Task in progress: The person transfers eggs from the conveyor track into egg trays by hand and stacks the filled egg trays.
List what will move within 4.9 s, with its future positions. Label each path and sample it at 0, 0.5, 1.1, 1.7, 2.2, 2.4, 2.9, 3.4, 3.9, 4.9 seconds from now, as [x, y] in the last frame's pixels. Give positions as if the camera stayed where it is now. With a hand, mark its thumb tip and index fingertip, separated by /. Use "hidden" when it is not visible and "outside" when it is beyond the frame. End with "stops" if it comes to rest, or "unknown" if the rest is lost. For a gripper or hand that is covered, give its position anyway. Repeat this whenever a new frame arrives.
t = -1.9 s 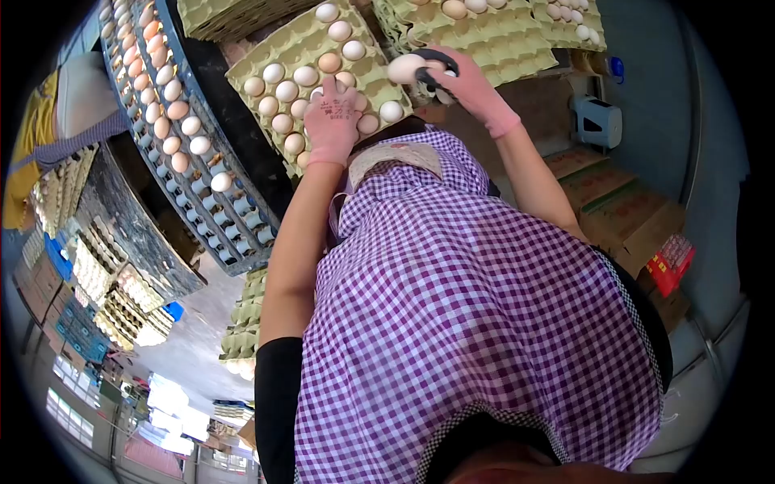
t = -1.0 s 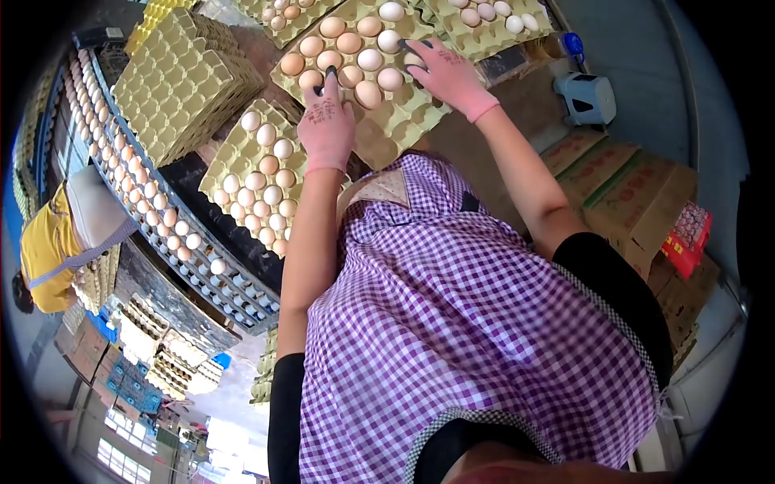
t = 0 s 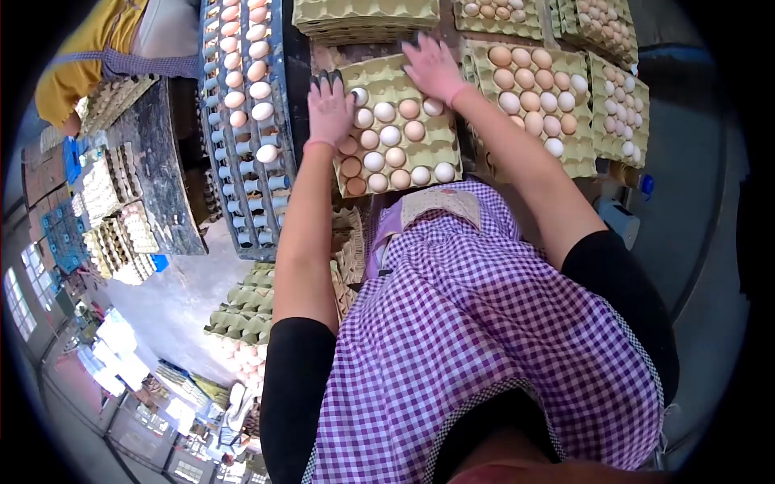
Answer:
pair of white eggs: [356, 99] [347, 102] [349, 117] [244, 153] [210, 184] [214, 168] stops
pair of pale eggs: [432, 106] [427, 88] [403, 97] [254, 125] [206, 143] [207, 131] stops
pair of cream eggs: hidden hidden hidden hidden hidden hidden [336, 131] [299, 144] [342, 171] [239, 172]
pair of pale eggs: hidden hidden hidden hidden hidden hidden [370, 131] [410, 117] [408, 108] [227, 145]
left hand: [350, 97]/[336, 79] [350, 97]/[345, 84] [350, 122]/[350, 107] [241, 155]/[235, 152] [216, 183]/[209, 187] [228, 187]/[216, 191] [335, 139]/[325, 119] [282, 146]/[289, 131] [352, 178]/[340, 167] [231, 183]/[230, 177]
right hand: [406, 65]/[407, 46] [420, 86]/[429, 72] [402, 98]/[395, 87] [262, 132]/[246, 111] [199, 136]/[197, 123] [204, 123]/[197, 113] [362, 139]/[354, 119] [408, 108]/[403, 102] [408, 106]/[405, 94] [231, 153]/[218, 133]

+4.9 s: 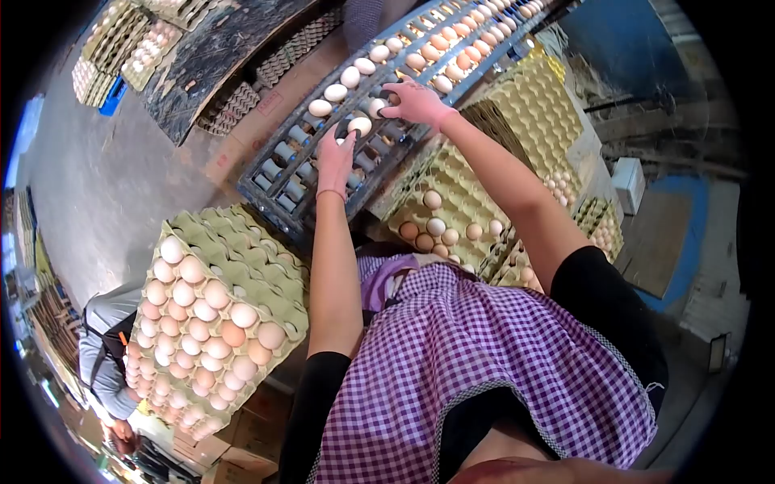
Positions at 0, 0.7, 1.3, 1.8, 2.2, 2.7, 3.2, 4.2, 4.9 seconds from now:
pair of cream eggs: [355, 129] [380, 108] stops
pair of pale eggs: [383, 105] [404, 83] [404, 83] [404, 83] [404, 83] [404, 83] [404, 83] [404, 83] hidden
pair of pale eggs: hidden hidden [454, 211] [459, 224] [437, 237] [404, 204] [364, 153] [388, 153] [403, 140]
pair of white and tan eggs: hidden [504, 217] [512, 235] [489, 234] [481, 233] [457, 236] [387, 139] [433, 116] [433, 116]
left hand: [357, 132]/[350, 124] [410, 154]/[398, 136] [441, 237]/[452, 222] [457, 227]/[454, 214] [427, 247]/[428, 239] [393, 203]/[389, 198] [368, 155]/[349, 148] [393, 175]/[389, 164] [410, 238]/[414, 221]
right hand: [382, 114]/[382, 88] [476, 125]/[481, 111] [508, 236]/[510, 228] [477, 240]/[483, 227] [472, 239]/[476, 219] [453, 248]/[457, 223] [385, 139]/[389, 116] [483, 261]/[488, 249] [441, 263]/[451, 249]

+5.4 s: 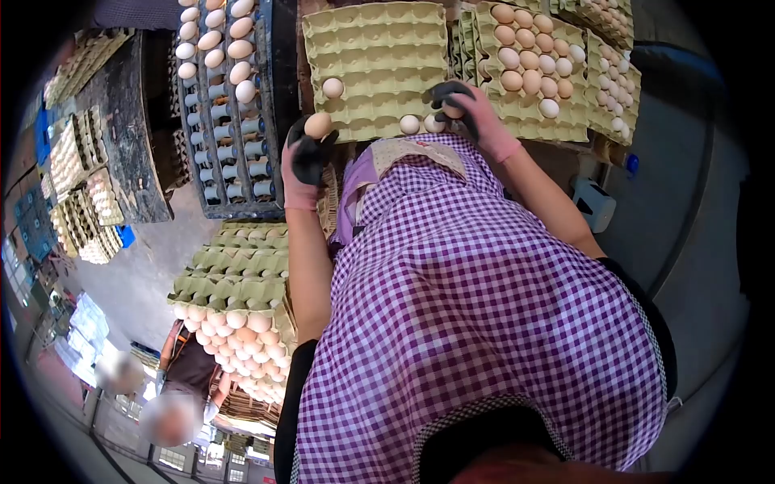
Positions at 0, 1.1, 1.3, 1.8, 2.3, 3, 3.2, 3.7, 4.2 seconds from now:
green pulp egg tray: [377, 73] [377, 73] [377, 73] [377, 73] [377, 73] [398, 65] [378, 77] [372, 86] [402, 51]
pair of brown and cream eggs: [318, 125] [349, 104] [342, 100] [238, 156] [237, 150] [250, 126] stops
handful of pale eggs: [451, 111] [438, 111] [436, 107] [284, 112] [194, 76] outside [641, 12] outside hidden
left hand: [304, 134]/[312, 117] [362, 124]/[331, 80] [352, 127]/[318, 80] [242, 151]/[231, 157] [240, 150]/[227, 166] [395, 38]/[344, 26] [359, 63]/[306, 68] [351, 92]/[326, 81] [338, 62]/[327, 46]
right hand: [442, 103]/[430, 94] [446, 123]/[432, 116] [444, 125]/[434, 117] [300, 121]/[283, 91] [203, 99]/[188, 85] outside [640, 7]/[636, 7] outside [514, 54]/[512, 13]

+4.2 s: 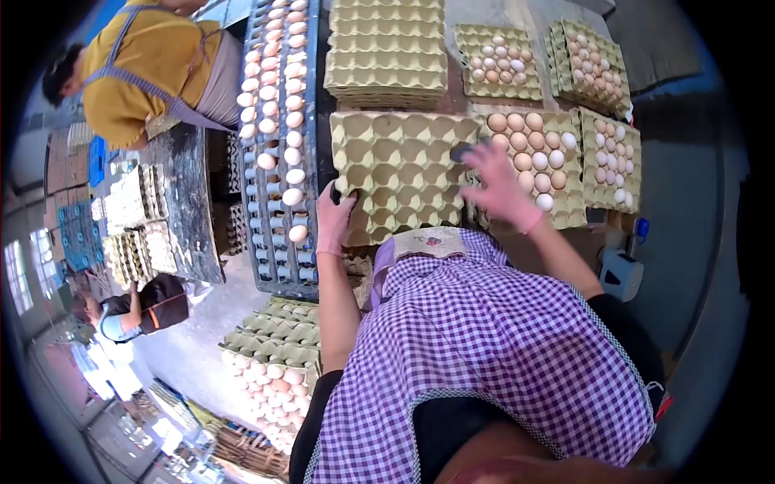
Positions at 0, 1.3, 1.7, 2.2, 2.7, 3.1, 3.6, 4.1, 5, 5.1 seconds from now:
pair of white and tan eggs: hidden [365, 155] [366, 154] [380, 152] [298, 191] [266, 218] stops
pair of pale eggs: hidden [418, 148] [426, 148] [401, 144] [308, 166] [264, 189] stops
pair of pale eggs: hidden hidden hidden hidden hidden hidden hidden [424, 167] [442, 165] [426, 166]
left hand: [355, 195]/[349, 180] [368, 152]/[350, 135] [377, 163]/[371, 149] [389, 158]/[386, 143] [305, 194]/[293, 188] [276, 219]/[260, 214] [378, 162]/[362, 143] [374, 176]/[359, 169] [390, 179]/[386, 168] [387, 183]/[382, 170]
right hand: [462, 189]/[462, 157] [393, 130]/[393, 113] [425, 158]/[425, 140] [410, 154]/[406, 140] [334, 162]/[314, 153] [274, 181]/[260, 183] [414, 147]/[418, 124] [422, 176]/[423, 158] [430, 159]/[429, 151] [417, 171]/[417, 158]

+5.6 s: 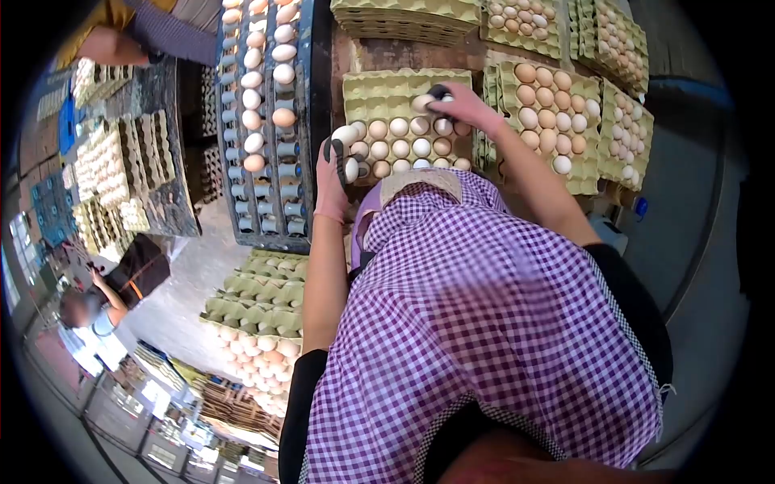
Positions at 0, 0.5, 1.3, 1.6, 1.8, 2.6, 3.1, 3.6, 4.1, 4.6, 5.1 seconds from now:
pair of white eggs: [348, 148] [319, 180] [280, 186] stops
pair of pale eggs: [429, 103] [418, 123] [279, 142] [279, 142] [279, 142] [279, 142] [279, 142] hidden hidden hidden hidden
pair of pale eggs: hidden hidden hidden hidden [365, 129] [365, 129] [362, 131] [341, 173] [351, 145] [356, 316] [289, 375]
pair of cream eggs: hidden hidden hidden hidden hidden [452, 125] [400, 122] [376, 124] [377, 122] [379, 108] [428, 119]
left hand: [334, 139]/[345, 134] [311, 171]/[315, 162] [288, 196]/[263, 198] [299, 183]/[271, 183] [370, 167]/[358, 152] [374, 178]/[364, 165] [363, 139]/[365, 123] [336, 165]/[333, 151] [362, 155]/[350, 134] [354, 306]/[330, 295] [275, 377]/[259, 372]
right hand: [433, 107]/[430, 98] [423, 136]/[413, 117] [258, 101]/[251, 82] [342, 103]/[336, 79] [443, 158]/[443, 137] [462, 177]/[464, 154] [398, 132]/[390, 115] [381, 134]/[376, 114] [377, 132]/[368, 109] [375, 127]/[380, 103] [420, 128]/[433, 127]

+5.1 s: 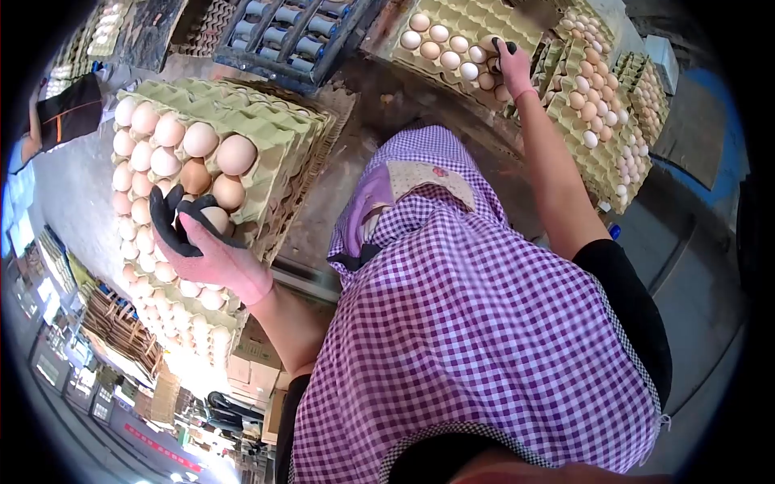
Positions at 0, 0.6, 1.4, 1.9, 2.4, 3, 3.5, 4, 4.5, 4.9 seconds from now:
pair of pale eggs: [206, 220] [212, 219] [357, 65] [321, 37] hidden hidden hidden hidden hidden hidden
pair of cream eggs: [492, 46] [493, 47] [401, 12] [315, 9] hidden hidden hidden hidden hidden hidden
left hand: [181, 212]/[155, 195] [186, 205]/[163, 186] [342, 43]/[330, 35] [319, 40]/[285, 36] [433, 205]/[419, 191] [434, 204]/[411, 202] [436, 207]/[408, 206] [434, 206]/[408, 207] [438, 206]/[411, 207] [444, 209]/[423, 209]
right hand: [495, 41]/[498, 51] [495, 43]/[501, 50] [404, 15]/outside [326, 20]/[313, 11] [351, 65]/[342, 49] [389, 106]/[403, 100] [381, 94]/[395, 85] [385, 93]/[396, 84] [389, 91]/[396, 82] [398, 90]/[399, 85]

